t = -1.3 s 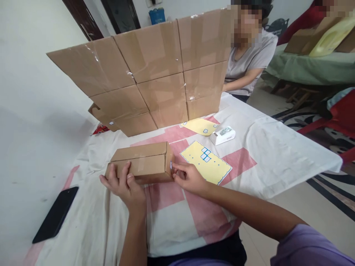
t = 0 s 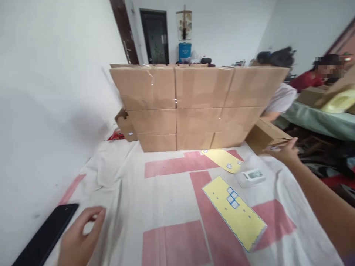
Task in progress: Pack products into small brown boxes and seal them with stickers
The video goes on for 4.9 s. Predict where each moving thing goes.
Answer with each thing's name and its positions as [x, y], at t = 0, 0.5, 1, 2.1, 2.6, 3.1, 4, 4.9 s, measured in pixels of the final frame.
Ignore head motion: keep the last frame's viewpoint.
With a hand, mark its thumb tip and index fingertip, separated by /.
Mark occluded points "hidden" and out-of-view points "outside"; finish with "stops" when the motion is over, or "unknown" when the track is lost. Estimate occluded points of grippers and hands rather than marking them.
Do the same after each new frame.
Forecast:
small brown cardboard box: [267, 138] [260, 135] stops
small brown cardboard box: [126, 126] [126, 126] [129, 120] [128, 210] [153, 206] stops
red snack bag: [116, 136] [116, 136] [117, 123] [132, 259] [141, 247] [141, 247] [141, 247] [146, 245]
left hand: [102, 215]/[100, 214] [108, 134]/[108, 135] [120, 130]/[121, 127] [160, 234]/[149, 253] [223, 244]/[210, 225] [251, 250]/[239, 227] [223, 155]/[218, 152] [162, 241]/[168, 228]
right hand: [261, 143]/[295, 135] [113, 140]/[110, 121] [116, 124]/[121, 125] [167, 218]/[181, 225] [193, 181]/[194, 189] [220, 153]/[224, 164] [274, 149]/[275, 157] [204, 175]/[196, 168]

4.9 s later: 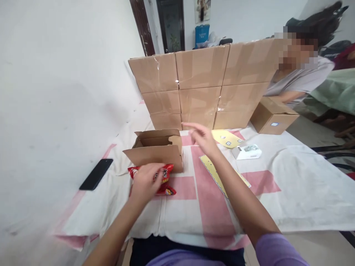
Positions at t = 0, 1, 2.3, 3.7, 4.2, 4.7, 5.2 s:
small brown cardboard box: [156, 151] [156, 151] [167, 156] [165, 152] [167, 151] [166, 149] [159, 149]
red snack bag: [154, 180] [157, 184] [170, 135] hidden hidden hidden hidden
left hand: [162, 172]/[167, 168] [139, 190]/[147, 177] [157, 152]/[163, 144] [154, 145]/[152, 127] [164, 160]/[162, 143] [167, 159]/[168, 140] [180, 157]/[185, 153]
right hand: [190, 130]/[185, 126] [169, 149]/[169, 126] [193, 135]/[190, 139] [183, 144]/[182, 129] [183, 145]/[175, 142] [222, 139]/[218, 137] [258, 144]/[251, 144]

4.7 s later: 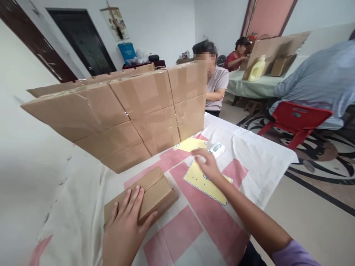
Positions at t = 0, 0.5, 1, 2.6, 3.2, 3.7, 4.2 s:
small brown cardboard box: [143, 198] [138, 204] stops
left hand: [152, 211]/[142, 187] [169, 204]/[173, 200] [207, 163]/[209, 165] [213, 147]/[209, 148] [212, 149]/[209, 152] [208, 153]/[205, 156] [207, 154]/[201, 160]
right hand: [196, 156]/[192, 156] [219, 142]/[214, 144] [220, 141]/[215, 144] [221, 141]/[217, 145] stops

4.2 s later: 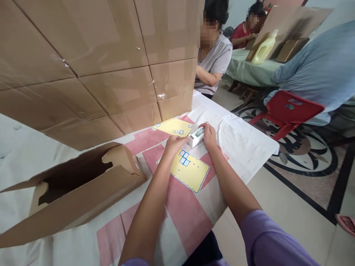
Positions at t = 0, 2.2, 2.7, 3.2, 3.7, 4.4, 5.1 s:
small brown cardboard box: [78, 192] [78, 192] [78, 192] [78, 192] [78, 192] [85, 192] [101, 182]
strip of clear tape: hidden hidden hidden [151, 162] [115, 199] [51, 190] [86, 175]
right hand: [207, 121]/[198, 128] [208, 122]/[200, 129] [209, 121]/[203, 125] [153, 161]/[155, 164] [102, 195]/[107, 203] [18, 203]/[41, 203] [81, 173]/[87, 174]

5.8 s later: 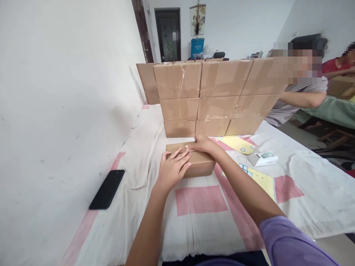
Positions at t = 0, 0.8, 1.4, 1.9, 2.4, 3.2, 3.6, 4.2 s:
small brown cardboard box: [190, 160] [186, 159] [182, 161] [180, 161] [183, 161] [176, 165] stops
blue-bordered white sticker: [243, 150] [243, 150] [244, 150] [242, 150] [237, 142] [235, 145] [229, 144] [229, 144]
left hand: [189, 163]/[192, 156] [187, 163]/[194, 159] [187, 161]/[196, 155] [188, 161]/[197, 153] [193, 159]/[199, 155] [235, 142]/[235, 149] [230, 139]/[229, 148] [228, 138]/[227, 148]
right hand: [186, 147]/[194, 143] [233, 136]/[234, 140] [245, 151]/[247, 149] [243, 152]/[245, 150] [237, 142]/[242, 141] [236, 143]/[240, 142] [233, 145]/[235, 143] [233, 146]/[236, 145]

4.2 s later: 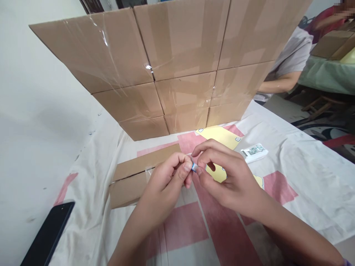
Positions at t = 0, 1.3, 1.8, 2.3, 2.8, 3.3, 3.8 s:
small brown cardboard box: [141, 177] [141, 177] [141, 177] [141, 177] [143, 176] [135, 180] [125, 184]
blue-bordered white sticker: [194, 167] [260, 124] [300, 107] [248, 121] [196, 166] [188, 169] [186, 169]
left hand: [191, 160]/[190, 176] [232, 145]/[224, 153] unknown
right hand: [200, 172]/[202, 177] [259, 126]/[268, 133] [291, 110]/[297, 119] [245, 124]/[246, 128] [198, 166]/[196, 169] [193, 172]/[192, 174] [192, 172]/[191, 172]

